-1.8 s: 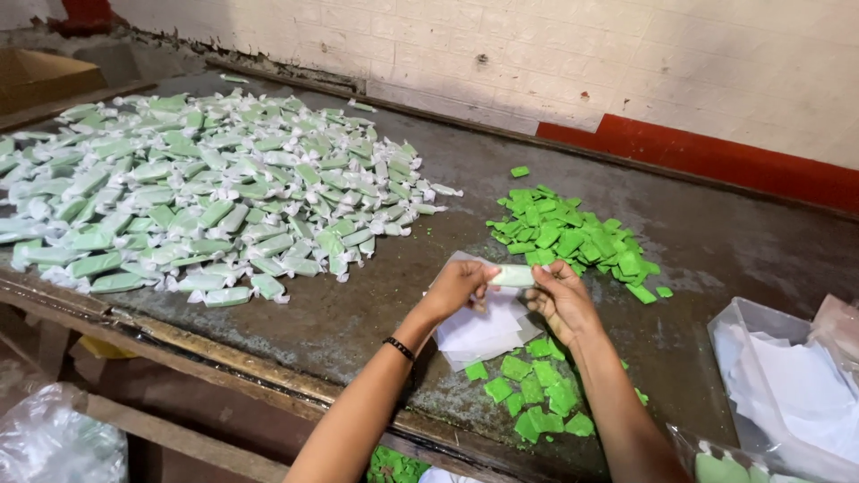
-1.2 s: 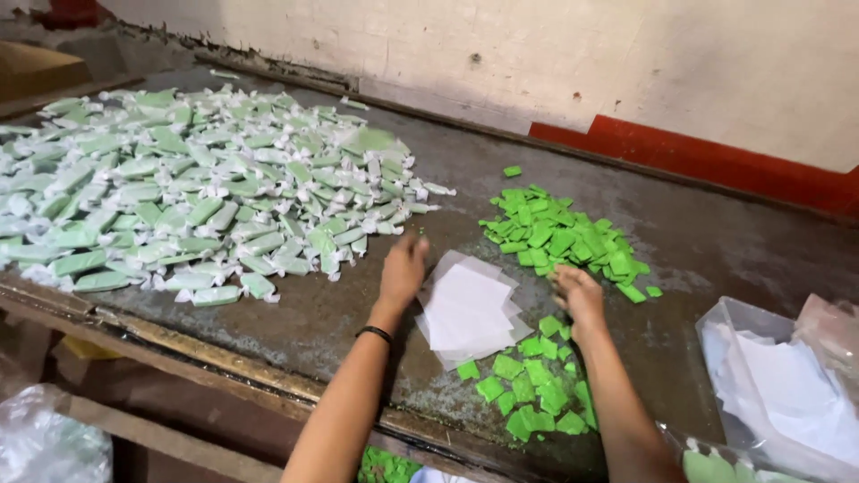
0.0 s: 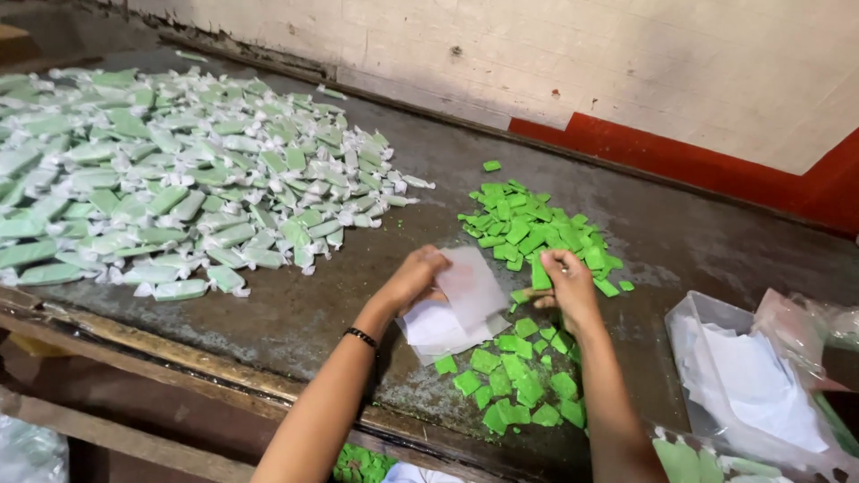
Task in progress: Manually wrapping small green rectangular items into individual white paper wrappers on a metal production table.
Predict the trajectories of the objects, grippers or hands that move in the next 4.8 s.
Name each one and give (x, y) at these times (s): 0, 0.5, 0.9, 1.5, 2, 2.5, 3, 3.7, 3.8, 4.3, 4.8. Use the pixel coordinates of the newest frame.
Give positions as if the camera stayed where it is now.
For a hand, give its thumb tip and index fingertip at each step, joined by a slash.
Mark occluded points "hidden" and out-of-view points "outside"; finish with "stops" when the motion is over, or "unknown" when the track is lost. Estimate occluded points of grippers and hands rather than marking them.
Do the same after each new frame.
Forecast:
white paper wrapper: (470, 284) (465, 276) (473, 271) (479, 276) (484, 278) (499, 271) (482, 268) (486, 276) (485, 272) (493, 274) (341, 111)
green rectangular candy: (541, 272) (482, 291) (476, 281) (478, 285) (480, 286) (495, 280) (477, 278) (489, 276) (488, 272) (493, 274) (341, 114)
left hand: (451, 262)/(450, 263) (479, 291)/(470, 259) (470, 284)/(457, 253) (482, 292)/(476, 256) (481, 288)/(480, 258) (484, 292)/(486, 286) (475, 274)/(470, 264) (482, 279)/(476, 271) (480, 278)/(476, 264) (478, 264)/(471, 281) (428, 236)/(388, 214)
right hand: (546, 255)/(546, 254) (491, 285)/(515, 254) (492, 287)/(488, 274) (488, 289)/(488, 283) (490, 288)/(492, 280) (497, 285)/(496, 279) (499, 267)/(508, 284) (497, 286)/(508, 282) (508, 272)/(515, 274) (517, 264)/(523, 269) (577, 241)/(574, 240)

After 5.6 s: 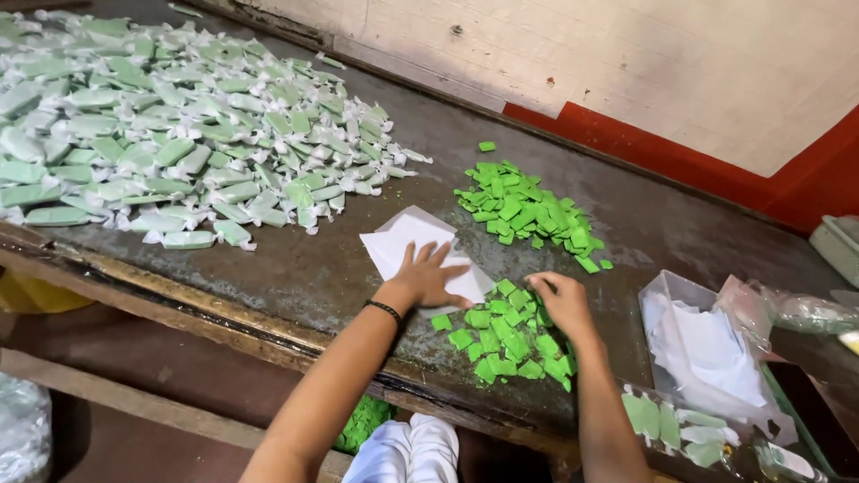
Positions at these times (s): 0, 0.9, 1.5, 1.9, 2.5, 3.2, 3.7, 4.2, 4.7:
stack of white paper wrappers: (420, 255) (397, 240) stops
bunch of broken green candy pieces: (511, 335) (541, 334) (547, 326) (540, 323) (537, 304) (539, 305) (534, 291) (519, 288) (521, 295)
left hand: (480, 298)/(467, 262) (526, 365)/(541, 299) (533, 285)/(529, 270) (524, 350)/(539, 279) (550, 317)/(532, 262) (553, 281)/(549, 279) (524, 262)/(529, 267) (528, 256)/(526, 253) (528, 260)/(529, 261)
right hand: (530, 283)/(524, 281) (524, 403)/(556, 326) (491, 382)/(474, 356) (497, 376)/(550, 304) (503, 345)/(559, 286) (512, 332)/(551, 294) (524, 278)/(533, 271) (529, 260)/(521, 268) (522, 277)/(523, 267)

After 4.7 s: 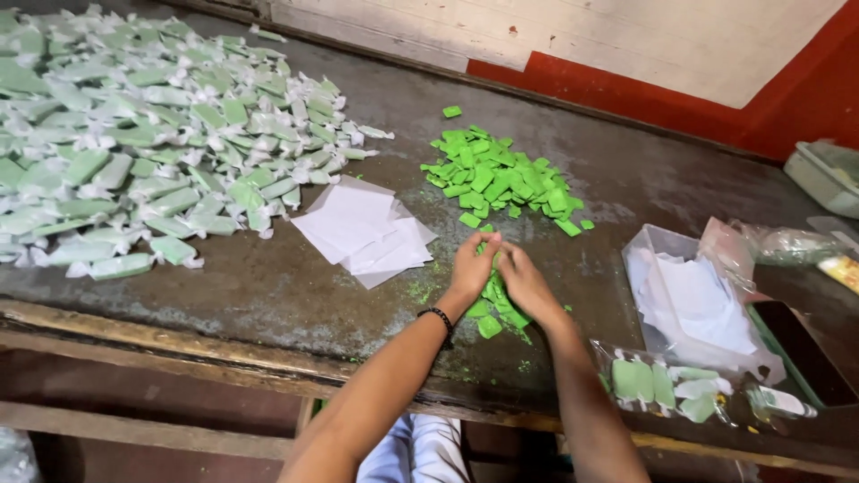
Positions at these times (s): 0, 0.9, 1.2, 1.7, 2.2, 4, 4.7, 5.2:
bunch of broken green candy pieces: (493, 284) (486, 263) (493, 266) (499, 269) (503, 271) outside (303, 411) hidden
left hand: (503, 234)/(504, 234) (482, 228)/(492, 232) (496, 234)/(494, 238) (502, 232)/(497, 240) (514, 235)/(506, 241) outside (283, 423)/(268, 406) (433, 387)/(422, 305)
right hand: (496, 255)/(498, 243) (489, 252)/(516, 241) (501, 240)/(499, 250) (505, 239)/(496, 244) (510, 242)/(506, 245) outside (437, 403)/(434, 396) (518, 349)/(504, 331)

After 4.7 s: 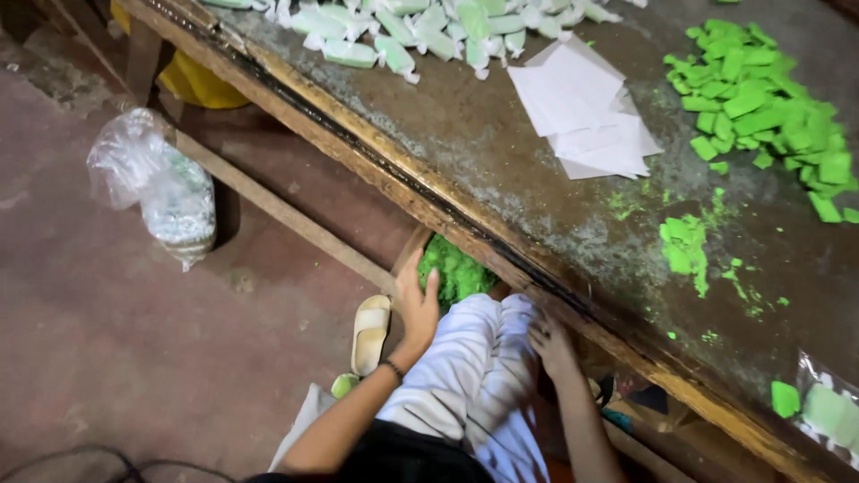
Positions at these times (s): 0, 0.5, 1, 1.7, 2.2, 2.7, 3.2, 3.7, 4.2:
stack of white paper wrappers: (584, 110) (584, 110) (584, 110) (584, 110) (584, 110) (609, 117) (631, 110) (681, 88) (681, 88)
handful of green candy scraps: (685, 246) (685, 246) (696, 251) (588, 109) (637, 140) (576, 85) (594, 85) (594, 81) (580, 91)
green candy fragment: (785, 398) (785, 398) (790, 406) (751, 281) (795, 94) hidden hidden hidden hidden
left hand: (434, 274)/(423, 252) (632, 320)/(660, 230) (717, 275)/(720, 258) (573, 90)/(592, 96) (632, 116)/(650, 115) (563, 63)/(581, 56) (583, 60)/(604, 52) (589, 51)/(606, 48) (574, 70)/(591, 63)
right hand: (546, 320)/(545, 311) (748, 329)/(742, 302) (775, 413)/(780, 391) (734, 277)/(732, 259) (741, 99)/(743, 91) (604, 153)/(596, 147) (637, 160)/(639, 148) (630, 178)/(616, 153) (776, 160)/(776, 160)

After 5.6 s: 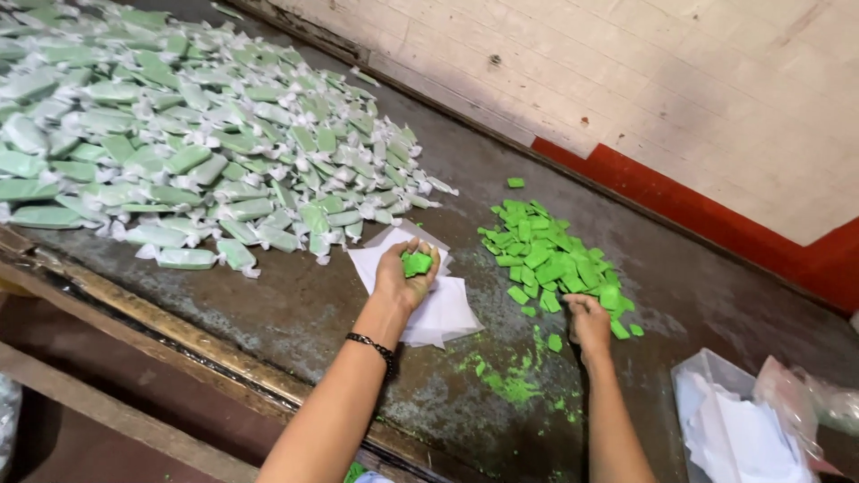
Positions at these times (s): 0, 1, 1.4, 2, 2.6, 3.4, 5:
handful of green candy scraps: (416, 263) (412, 265) (465, 324) (473, 322) (480, 319) (456, 291) (343, 453)
few green candy bits: hidden (545, 305) (577, 300) (591, 310) (605, 321) (456, 291) (343, 453)
left hand: (406, 245)/(418, 242) (404, 249)/(414, 245) (490, 293)/(483, 316) (490, 371)/(474, 356) (504, 296)/(506, 312) (455, 272)/(476, 265) (309, 440)/(325, 449)
right hand: (567, 303)/(566, 297) (531, 294)/(539, 302) (575, 286)/(593, 288) (520, 302)/(516, 296) (606, 294)/(594, 295) (534, 326)/(537, 315) outside/(431, 478)

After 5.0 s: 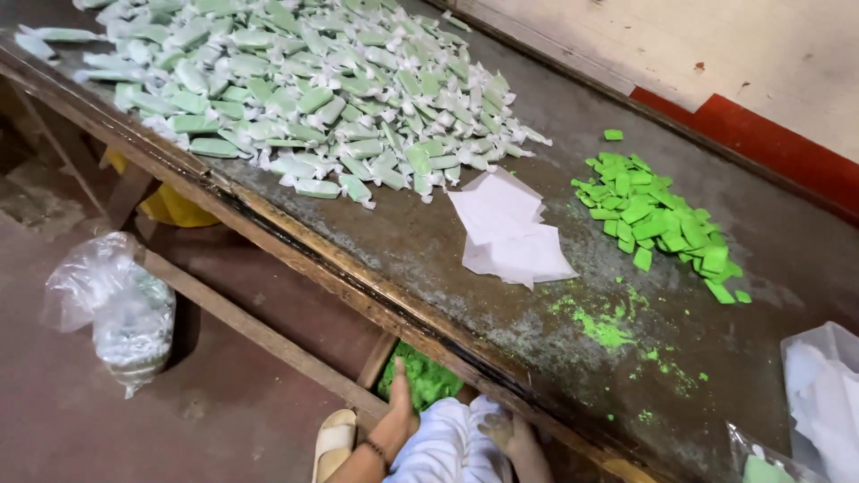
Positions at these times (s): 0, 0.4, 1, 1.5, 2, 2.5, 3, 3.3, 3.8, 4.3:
stack of white paper wrappers: (510, 231) (510, 231) (510, 231) (525, 224) (567, 237) stops
small bunch of green candy pieces: hidden hidden (595, 190) (581, 271) (534, 232) (530, 217) (525, 199) (521, 196) (574, 241) (645, 300)
left hand: (396, 360)/(406, 371) (505, 374)/(477, 384) (605, 221)/(601, 169) (580, 275)/(590, 269) (540, 216)/(550, 212) (576, 211)/(581, 213) (534, 169)/(544, 167) (529, 166)/(540, 163) (676, 281)/(671, 296) (682, 260)/(678, 279)

